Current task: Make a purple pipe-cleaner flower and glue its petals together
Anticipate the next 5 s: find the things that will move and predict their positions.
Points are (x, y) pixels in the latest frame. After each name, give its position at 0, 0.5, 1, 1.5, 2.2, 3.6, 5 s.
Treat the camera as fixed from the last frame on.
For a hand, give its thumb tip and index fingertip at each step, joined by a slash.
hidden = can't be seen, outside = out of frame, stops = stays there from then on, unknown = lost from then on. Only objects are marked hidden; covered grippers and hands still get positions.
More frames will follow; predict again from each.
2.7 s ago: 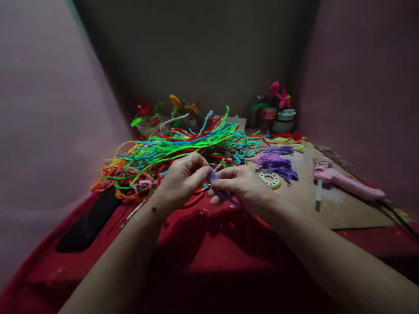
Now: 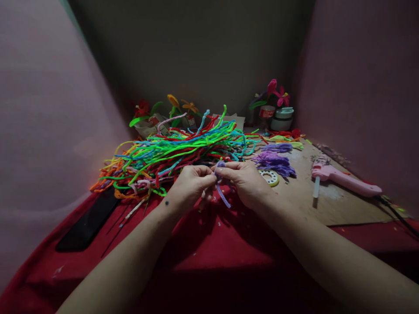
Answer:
left hand: (221, 178)/(216, 185) (221, 181)/(216, 184) (216, 168)/(213, 169) (222, 177)/(219, 181) (226, 171)/(224, 177) (213, 195)/(211, 198) (213, 169)/(211, 170)
right hand: (215, 169)/(215, 175) (221, 166)/(223, 167) (221, 168)/(218, 171) (220, 170)/(221, 171) (222, 166)/(224, 166) (218, 170)/(219, 172) (216, 186)/(212, 186)

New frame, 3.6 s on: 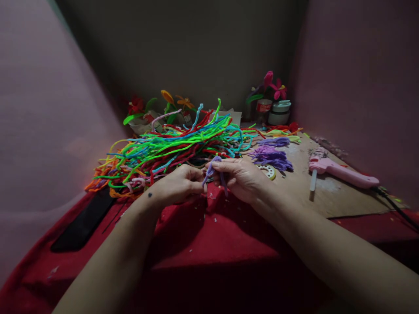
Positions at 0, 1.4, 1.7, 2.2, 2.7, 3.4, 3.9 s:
light purple pipe-cleaner petal: (215, 167) (210, 161) (209, 160) (209, 156) (213, 158) (217, 168) (217, 168)
left hand: (208, 191)/(206, 194) (207, 165)/(205, 166) (206, 165)/(204, 166) (212, 169)/(209, 169) (214, 169)/(214, 167) (209, 180)/(210, 180) (218, 176)/(218, 181)
right hand: (212, 165)/(213, 167) (211, 182)/(207, 182) (206, 184)/(210, 187) (214, 159)/(216, 162) (210, 168)/(213, 171) (216, 157)/(216, 163) (214, 158)/(215, 162)

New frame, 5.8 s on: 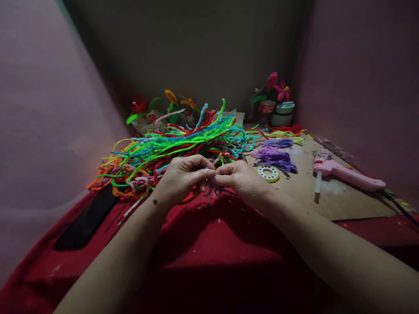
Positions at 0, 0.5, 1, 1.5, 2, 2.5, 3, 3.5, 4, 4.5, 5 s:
light purple pipe-cleaner petal: (213, 173) (211, 174) (211, 166) (211, 164) (211, 167) (212, 167) (212, 173) (213, 176) (217, 165) (223, 162) (225, 159)
left hand: (216, 172)/(214, 173) (212, 166)/(211, 167) (213, 168)/(213, 173) (215, 166)/(215, 171) (215, 169)/(216, 178) (217, 170)/(214, 177) (213, 165)/(214, 166) (214, 166)/(211, 172) (217, 171)/(215, 177) (204, 164)/(204, 169) (229, 171)/(225, 177)
right hand: (211, 181)/(211, 186) (211, 178)/(212, 182) (210, 176)/(214, 181) (215, 172)/(215, 177) (214, 174)/(213, 179) (216, 180)/(217, 183) (210, 179)/(212, 187) (209, 180)/(213, 186) (213, 170)/(218, 176) (219, 165)/(220, 168) (219, 162)/(222, 169)

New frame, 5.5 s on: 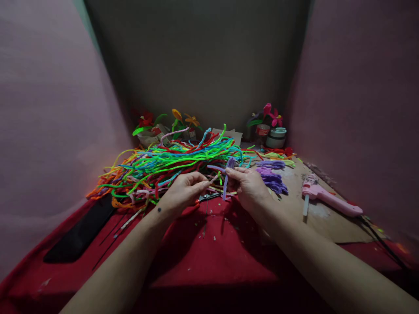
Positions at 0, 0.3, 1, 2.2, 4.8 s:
light purple pipe-cleaner petal: (229, 167) (220, 180) (224, 183) (224, 181) (270, 155)
left hand: (216, 188)/(213, 192) (217, 180)/(215, 183) (222, 197)/(224, 200) (210, 179)/(209, 176) (268, 156)/(267, 156)
right hand: (225, 170)/(230, 177) (219, 186)/(219, 188) (219, 188)/(222, 195) (224, 180)/(227, 185) unknown

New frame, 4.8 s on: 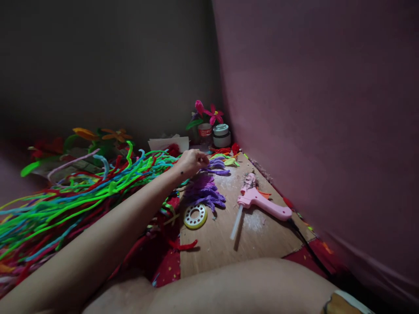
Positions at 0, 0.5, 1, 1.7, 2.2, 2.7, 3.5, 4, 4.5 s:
light purple pipe-cleaner petal: (213, 161) (213, 161) (211, 151) (214, 152) (218, 167) stops
heap of multicolored pipe cleaners: (82, 201) (82, 201) (82, 201) (82, 201) (82, 201) (113, 189) (123, 184) (128, 185) (114, 207)
left hand: (207, 165)/(209, 164) (208, 165)/(208, 163) (208, 160)/(205, 165) (211, 157)/(206, 165) (209, 166)/(210, 167) (122, 170)/(120, 151) (102, 188)/(110, 180) (106, 192)/(110, 169) (103, 231)/(121, 203)

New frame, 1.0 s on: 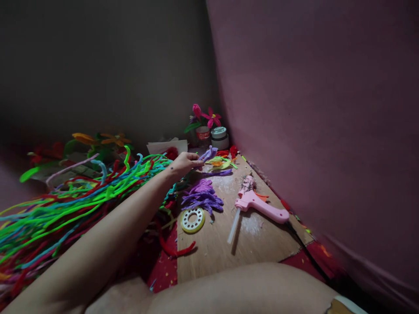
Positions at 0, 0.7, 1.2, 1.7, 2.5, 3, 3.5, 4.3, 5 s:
light purple pipe-cleaner petal: (208, 154) (211, 155) (216, 170) (215, 172) (215, 172) (215, 172) (215, 172) hidden hidden
heap of multicolored pipe cleaners: (82, 203) (82, 203) (82, 203) (111, 194) (121, 188) (126, 189) (112, 212) (111, 216) (122, 220)
left hand: (206, 163)/(202, 168) (208, 160)/(203, 168) (207, 169)/(207, 170) (119, 175)/(117, 156) (99, 193)/(108, 185) (103, 197)/(108, 174) (100, 236)/(119, 208) (5, 224)/(7, 245) unknown
right hand: outside outside/(72, 311) outside outside outside outside outside (98, 212)/(104, 211) (102, 227)/(101, 217)

